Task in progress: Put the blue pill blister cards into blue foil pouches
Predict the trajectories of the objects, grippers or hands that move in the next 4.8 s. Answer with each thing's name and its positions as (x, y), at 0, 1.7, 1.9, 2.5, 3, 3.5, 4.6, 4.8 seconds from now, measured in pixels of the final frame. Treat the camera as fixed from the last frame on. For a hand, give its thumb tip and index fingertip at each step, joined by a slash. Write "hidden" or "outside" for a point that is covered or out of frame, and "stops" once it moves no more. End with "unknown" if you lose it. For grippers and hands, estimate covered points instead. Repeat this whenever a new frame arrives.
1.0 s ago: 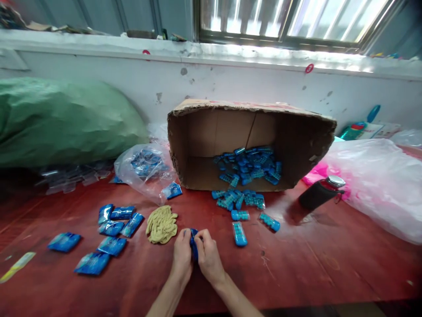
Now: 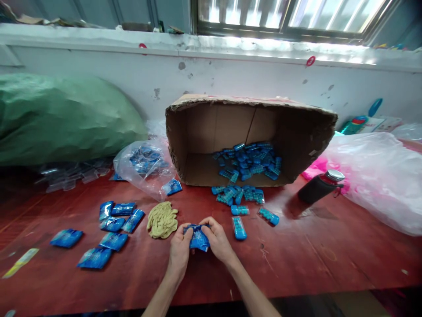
stack of blue foil pouches: (198, 238) (196, 238) (195, 235) (198, 214) (198, 220) stops
crumpled yellow cloth: (162, 220) (162, 220) (162, 220) (162, 220) (162, 220) (159, 212) (168, 215) (165, 216)
left hand: (192, 227)/(190, 227) (189, 223)/(192, 230) (193, 223)/(194, 230) (194, 216)/(196, 202) (189, 221)/(191, 210) (160, 216)/(164, 207) (172, 226)/(168, 214) (162, 220)/(160, 212)
right hand: (202, 227)/(200, 228) (200, 223)/(196, 230) (198, 228)/(195, 228) (204, 214)/(200, 209) (204, 216)/(200, 207) (166, 220)/(161, 207) (197, 231)/(195, 222) (173, 225)/(173, 218)

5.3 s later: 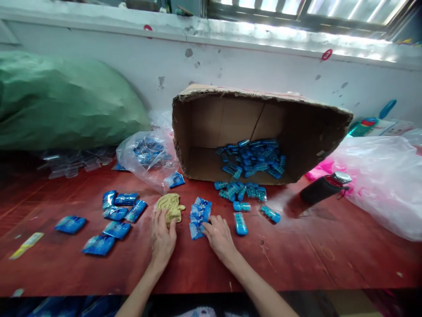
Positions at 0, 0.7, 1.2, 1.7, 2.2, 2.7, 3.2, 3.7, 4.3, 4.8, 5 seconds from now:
blue pill blister card: (240, 224) (240, 224) (240, 224) (240, 224) (238, 222) (218, 235) (214, 237) (211, 236) (214, 239) (209, 242) (206, 240)
left hand: (173, 219)/(169, 209) (198, 230)/(197, 231) (201, 227)/(199, 228) (204, 226)/(203, 230) (195, 229)/(194, 236) (193, 228)/(194, 234) (194, 225)/(194, 235) (192, 224)/(191, 230) (195, 227)/(194, 231) (198, 229)/(198, 228) (200, 229)/(202, 228)
right hand: (203, 226)/(202, 226) (204, 231)/(202, 228) (206, 228)/(205, 236) (208, 225)/(209, 235) (237, 224)/(238, 217) (219, 237)/(218, 229) (217, 241)/(210, 235) (216, 240)/(208, 234) (213, 239)/(211, 232) (211, 243)/(207, 229) (210, 246)/(206, 232)

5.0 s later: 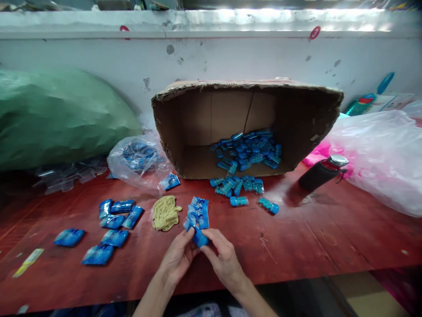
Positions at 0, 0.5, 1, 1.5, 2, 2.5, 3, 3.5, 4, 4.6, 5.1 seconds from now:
blue foil pouch: (196, 232) (200, 239) (201, 239) (200, 237) (200, 234) (199, 230) (197, 233) (196, 232) (127, 235) hidden hidden
blue pill blister card: (202, 240) (204, 251) (207, 249) (208, 244) (208, 240) (205, 237) (202, 239) (201, 239) (130, 235) hidden hidden
left hand: (196, 229)/(198, 228) (199, 237)/(207, 232) (203, 235)/(209, 235) (205, 238)/(210, 232) (203, 237)/(209, 234) (201, 238)/(207, 235) (196, 233)/(210, 236) (204, 240)/(212, 241) (132, 237)/(147, 233) (206, 191)/(203, 182) (223, 166)/(218, 159)
right hand: (205, 246)/(200, 232) (204, 266)/(202, 221) (206, 259)/(202, 223) (208, 249)/(205, 220) (208, 244)/(204, 226) (204, 244)/(202, 223) (203, 244)/(201, 228) (201, 248)/(202, 228) (206, 247)/(201, 237) (255, 167)/(254, 159) (259, 160)/(263, 154)

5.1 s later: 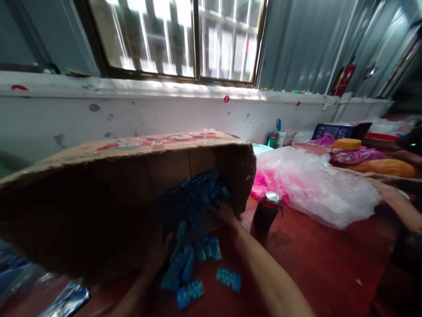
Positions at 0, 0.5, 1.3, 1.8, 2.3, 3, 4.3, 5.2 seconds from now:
bunch of blue pill blister cards: (193, 251) (204, 273) (204, 292) stops
left hand: (169, 233)/(163, 222) (193, 249)/(188, 239) outside outside outside outside outside outside
right hand: (212, 209)/(215, 199) (205, 241)/(201, 225) outside outside outside outside outside outside

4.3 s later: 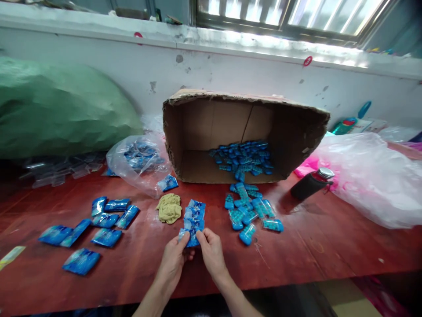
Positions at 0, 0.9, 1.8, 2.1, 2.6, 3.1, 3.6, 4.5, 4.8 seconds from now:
blue pill blister card: (235, 219) (222, 223) (206, 236) (207, 235) (206, 235) (205, 237) (205, 237) (201, 246) (202, 246)
left hand: (191, 232)/(192, 239) (186, 236)/(186, 244) (185, 230)/(186, 239) (184, 229)/(186, 238) (183, 227)/(185, 237) (184, 229)/(185, 237) (187, 229)/(190, 232) (195, 238)/(201, 233) (195, 238)/(200, 233)
right hand: (197, 231)/(198, 245) (225, 216)/(226, 211) (209, 235)/(211, 229) (209, 234)/(212, 229) (208, 237)/(211, 233) (207, 241)/(209, 235) (206, 240)/(208, 235) (202, 253)/(202, 228) (203, 253)/(202, 230)

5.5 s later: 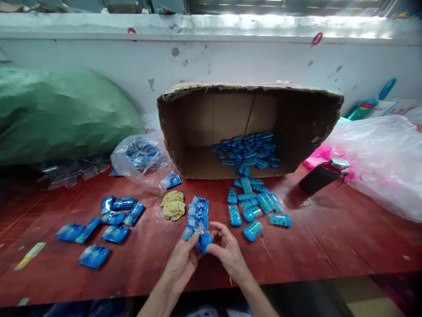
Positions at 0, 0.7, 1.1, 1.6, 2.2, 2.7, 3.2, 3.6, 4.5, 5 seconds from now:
blue foil pouch: (196, 237) (199, 240) (155, 228) (110, 222) stops
blue foil pouch: hidden hidden hidden hidden hidden (191, 234) (196, 229) (203, 228) (202, 230) (201, 232)
left hand: (199, 232)/(201, 229) (203, 240)/(207, 237) (148, 228)/(158, 222) (168, 202)/(166, 193) (179, 229)/(175, 220) (192, 231)/(193, 230) (191, 224)/(189, 218) (176, 200)/(175, 197) (202, 222)/(202, 222) (200, 223)/(201, 229)
right hand: (207, 247)/(210, 225) (208, 250)/(207, 228) (210, 234)/(206, 224) (170, 211)/(169, 196) (201, 223)/(199, 224) (197, 231)/(196, 226) (199, 223)/(197, 225) (209, 221)/(211, 229) (206, 221)/(205, 227) (209, 219)/(210, 233)

